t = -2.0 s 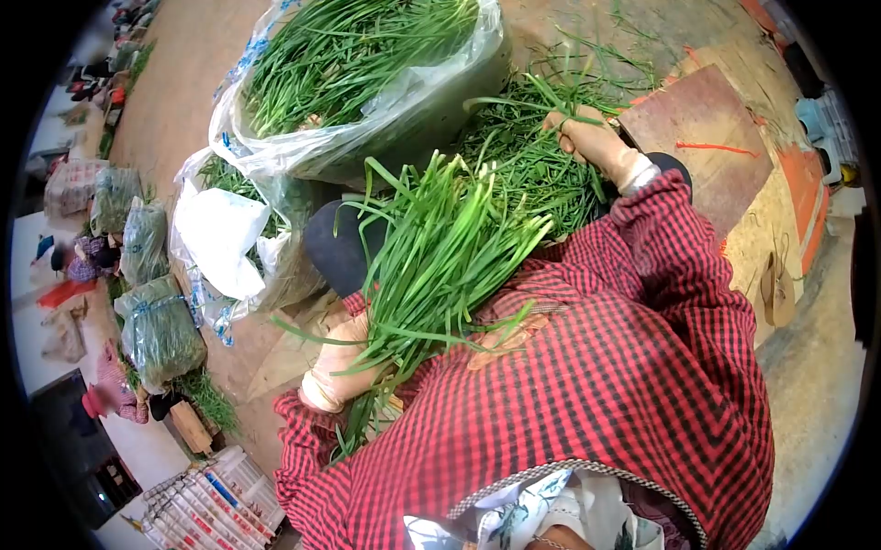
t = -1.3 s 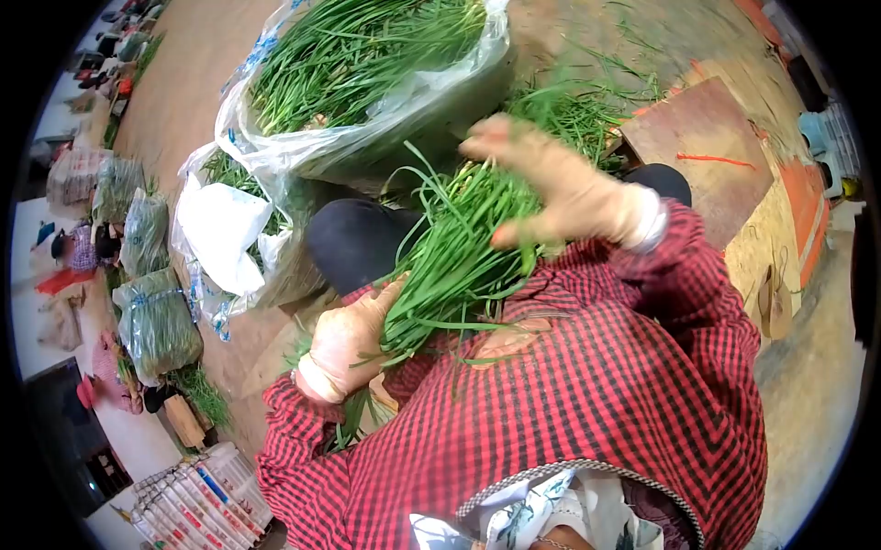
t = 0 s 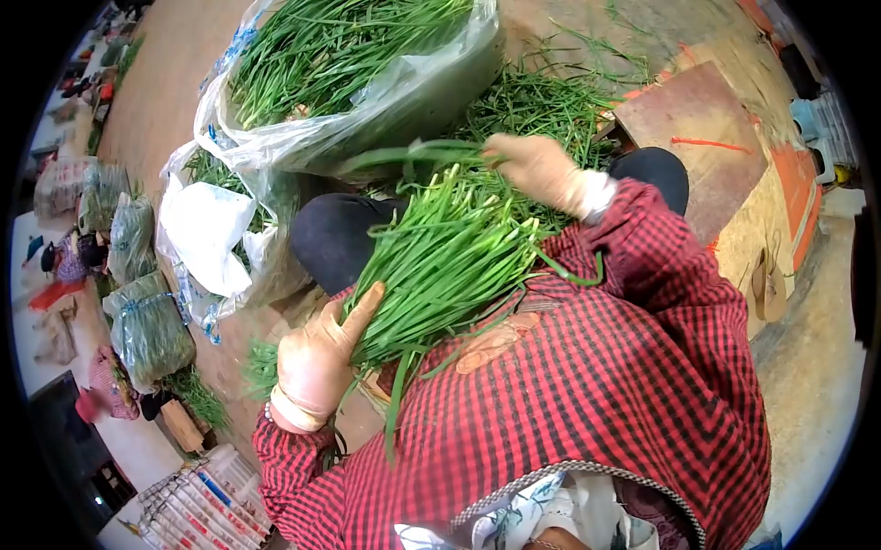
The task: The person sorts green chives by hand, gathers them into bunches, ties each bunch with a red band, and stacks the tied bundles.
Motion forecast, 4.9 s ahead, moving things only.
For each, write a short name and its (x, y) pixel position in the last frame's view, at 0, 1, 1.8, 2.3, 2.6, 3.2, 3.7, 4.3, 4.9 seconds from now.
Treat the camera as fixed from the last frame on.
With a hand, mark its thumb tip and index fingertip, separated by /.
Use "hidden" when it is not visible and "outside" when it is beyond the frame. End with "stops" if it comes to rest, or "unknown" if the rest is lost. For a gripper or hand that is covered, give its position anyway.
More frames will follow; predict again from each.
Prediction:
left hand: (357, 346)/(377, 285) (339, 348)/(376, 295) (336, 339)/(370, 286) (338, 338)/(361, 280) (340, 339)/(362, 281) (361, 335)/(371, 277) (348, 335)/(379, 285) (346, 346)/(373, 293) (351, 347)/(373, 292)
right hand: (498, 168)/(492, 160) (520, 261)/(514, 221) (480, 247)/(464, 215) (539, 191)/(534, 140) (487, 225)/(481, 207) (466, 242)/(442, 179) (557, 141)/(564, 131) (535, 144)/(548, 145) (509, 160)/(516, 157)

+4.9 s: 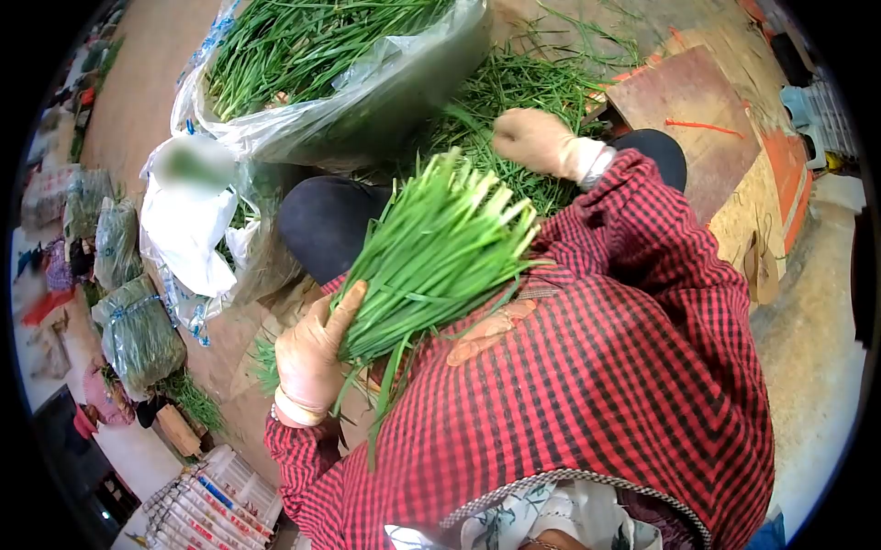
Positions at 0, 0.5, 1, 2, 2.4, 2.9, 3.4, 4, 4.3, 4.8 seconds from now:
bunch of green chives: (424, 261) (416, 234) (422, 231) (416, 245) (430, 244) (432, 237) (431, 243) (445, 253) (438, 244) (443, 245)
left hand: (342, 344)/(363, 286) (373, 310)/(357, 255) (382, 307)/(365, 254) (395, 326)/(381, 276) (403, 325)/(394, 279) (391, 342)/(393, 320) (399, 339)/(397, 309) (419, 338)/(423, 316) (418, 332)/(415, 289) (406, 346)/(403, 317)
right hand: (500, 142)/(507, 140) (488, 183)/(495, 202) (486, 179)/(493, 199) (443, 172)/(464, 146) (454, 154)/(463, 164) (557, 40)/(548, 48) (459, 178)/(481, 150) (466, 185)/(471, 186) (478, 145)/(484, 137) (554, 106)/(561, 84)

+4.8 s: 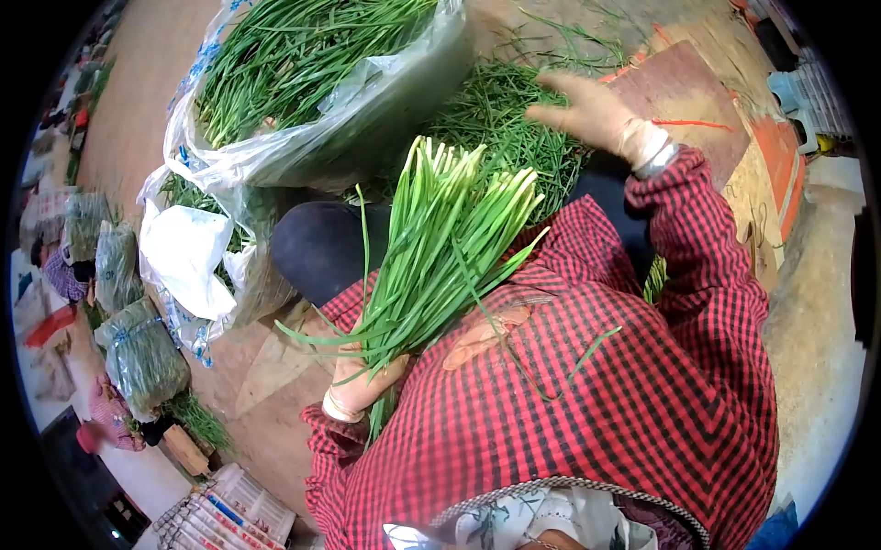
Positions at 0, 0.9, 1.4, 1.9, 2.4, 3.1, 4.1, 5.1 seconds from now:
bunch of green chives: (434, 261) (432, 266) (403, 259) (416, 262) (413, 260) (389, 255) (389, 250) (401, 247)
left hand: (403, 361)/(398, 333) (401, 363)/(390, 320) (361, 362)/(401, 332) (378, 367)/(391, 374) (367, 371)/(386, 371) (355, 367)/(392, 337) (363, 350)/(398, 320) (371, 352)/(403, 347)
right hand: (535, 117)/(542, 93) (493, 138)/(493, 151) (509, 149)/(505, 148) (480, 204)/(459, 169) (536, 104)/(539, 104) (536, 112)/(531, 105) (500, 190)/(491, 142) (570, 102)/(568, 110)

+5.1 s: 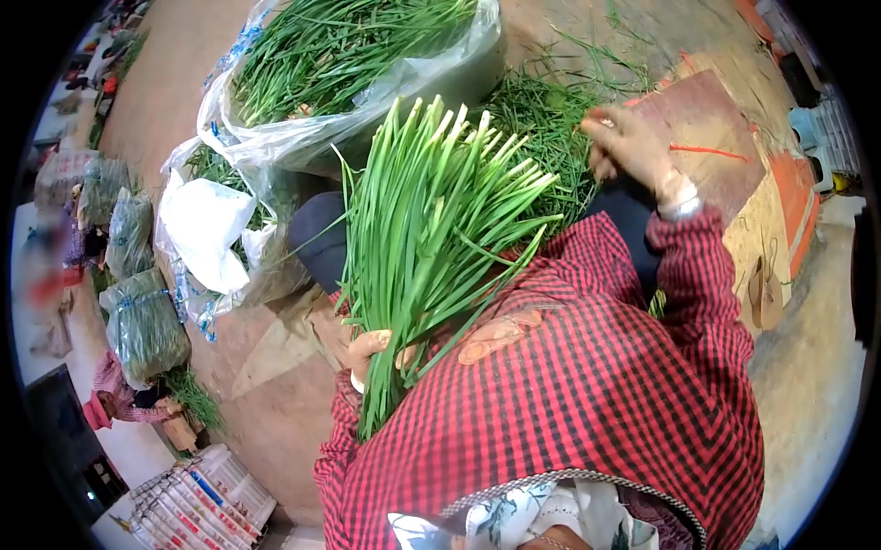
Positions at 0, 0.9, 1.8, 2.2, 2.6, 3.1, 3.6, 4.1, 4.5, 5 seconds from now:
bunch of green chives: (420, 241) (605, 122) (485, 192) (496, 193) (492, 197) (519, 218) (533, 224) (536, 238) (537, 222) (458, 167)
left hand: (379, 339)/(410, 338) (612, 239)/(596, 148) (362, 142)/(442, 102) (384, 118)/(446, 88) (428, 140)/(447, 94) (463, 154)/(482, 89) (486, 154)/(502, 101) (441, 146)/(461, 92) (464, 132)/(474, 101) (289, 107)/(294, 93)
right hand: (592, 118)/(590, 127) (613, 150)/(597, 127) (540, 272)/(533, 171) (477, 216)/(494, 105) (474, 220)/(495, 114) (436, 115)/(419, 79) (418, 116)/(425, 95) (447, 194)/(414, 130) (446, 177)/(416, 77) (576, 163)/(553, 124)

